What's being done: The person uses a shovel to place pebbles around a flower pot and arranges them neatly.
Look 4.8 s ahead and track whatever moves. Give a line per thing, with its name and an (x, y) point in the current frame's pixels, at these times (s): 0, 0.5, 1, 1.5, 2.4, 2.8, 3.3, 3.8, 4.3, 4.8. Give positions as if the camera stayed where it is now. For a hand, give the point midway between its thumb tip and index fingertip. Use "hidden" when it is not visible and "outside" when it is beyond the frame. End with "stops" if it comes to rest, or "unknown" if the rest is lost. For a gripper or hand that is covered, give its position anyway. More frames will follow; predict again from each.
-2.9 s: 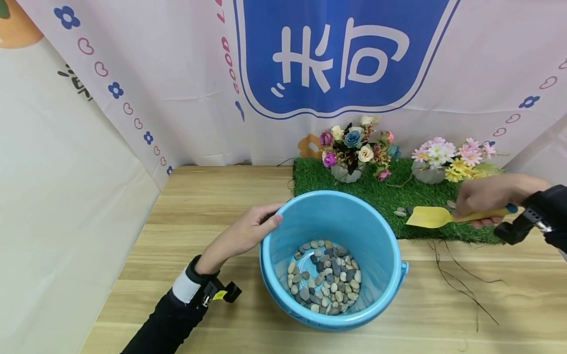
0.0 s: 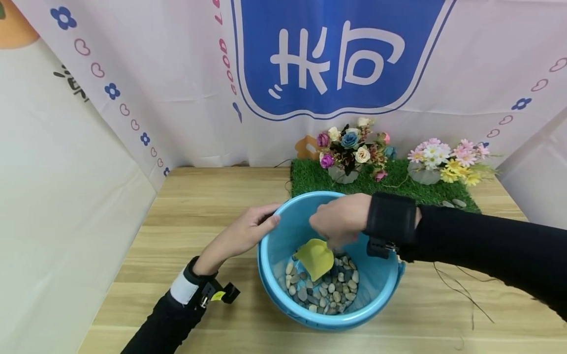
yellow toy shovel: (322, 251) (323, 254) (321, 256) (314, 258) (317, 261) (318, 261) (321, 259) (329, 256) (338, 247) (363, 225)
scoop of beige and brown pebbles: hidden hidden (295, 275) (293, 275) (289, 277) (288, 278) (286, 276) (287, 272) (298, 262) (320, 229)
right hand: (328, 243) (329, 247) (327, 249) (322, 251) (326, 254) (329, 255) (336, 253) (346, 250) (354, 243) (375, 223)

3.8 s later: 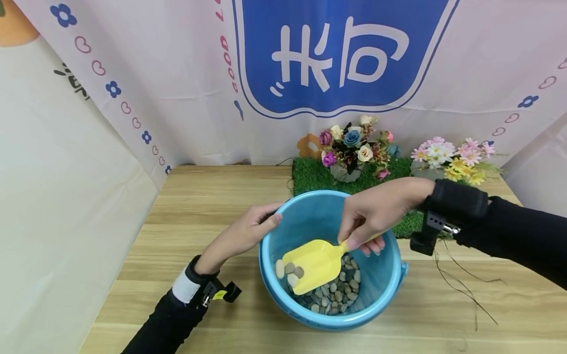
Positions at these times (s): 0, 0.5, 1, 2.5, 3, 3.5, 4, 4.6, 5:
yellow toy shovel: (331, 257) (340, 247) (366, 225) (430, 207) (424, 220) (420, 224) (414, 216) (425, 212) (429, 195)
scoop of beige and brown pebbles: (289, 272) (299, 262) (322, 229) (392, 193) (390, 207) (388, 213) stops
right hand: (348, 250) (356, 244) (378, 223) (435, 210) (436, 231) (425, 233) (417, 222) (431, 215) (433, 205)

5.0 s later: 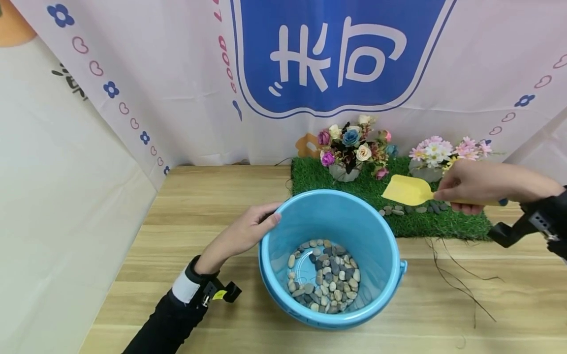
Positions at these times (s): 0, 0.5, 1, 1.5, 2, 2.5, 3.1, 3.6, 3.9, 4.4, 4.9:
yellow toy shovel: (427, 194) (411, 168) (382, 176) (349, 208) (331, 227) (328, 238) (322, 255) (325, 266) stops
right hand: (431, 204) (413, 180) (390, 187) (352, 215) (335, 227) (327, 227) (326, 248) (330, 255) stops

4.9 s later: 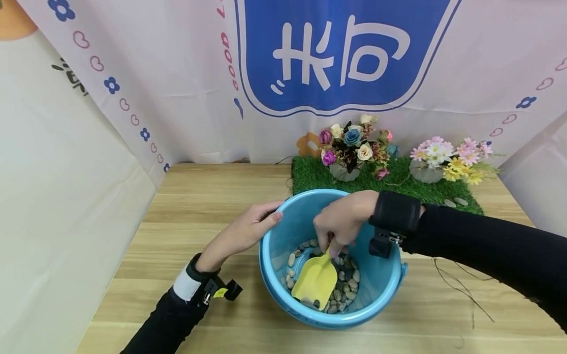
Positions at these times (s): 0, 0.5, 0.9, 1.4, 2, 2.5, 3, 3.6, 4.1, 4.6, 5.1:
yellow toy shovel: (323, 265) (325, 262) (327, 260) (327, 262) (324, 263) (327, 265) (330, 261) (329, 259) (329, 258) (333, 257) (363, 225)
pair of dark grey pebbles: (311, 304) (310, 303) (311, 302) (311, 303) (310, 303) (314, 305) (313, 304) (313, 299) (313, 297) (317, 295) (333, 250)
right hand: (329, 253) (332, 247) (334, 246) (334, 246) (331, 250) (330, 250) (338, 245) (335, 246) (335, 244) (345, 237) (369, 220)

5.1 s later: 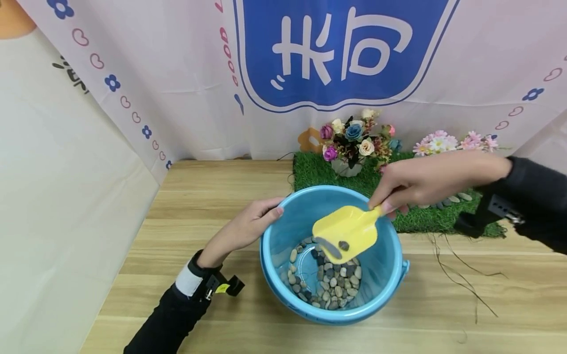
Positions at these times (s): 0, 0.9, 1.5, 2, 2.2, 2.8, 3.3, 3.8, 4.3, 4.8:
yellow toy shovel: (363, 221) (423, 197) (412, 216) (409, 213) (407, 213) (402, 210) (404, 191) (401, 195) (431, 218) (434, 224)
pair of dark grey pebbles: (333, 247) (389, 196) hidden hidden hidden hidden hidden hidden hidden hidden
right hand: (370, 217) (426, 199) (415, 221) (414, 221) (410, 220) (405, 216) (405, 200) (402, 203) (430, 224) (437, 230)

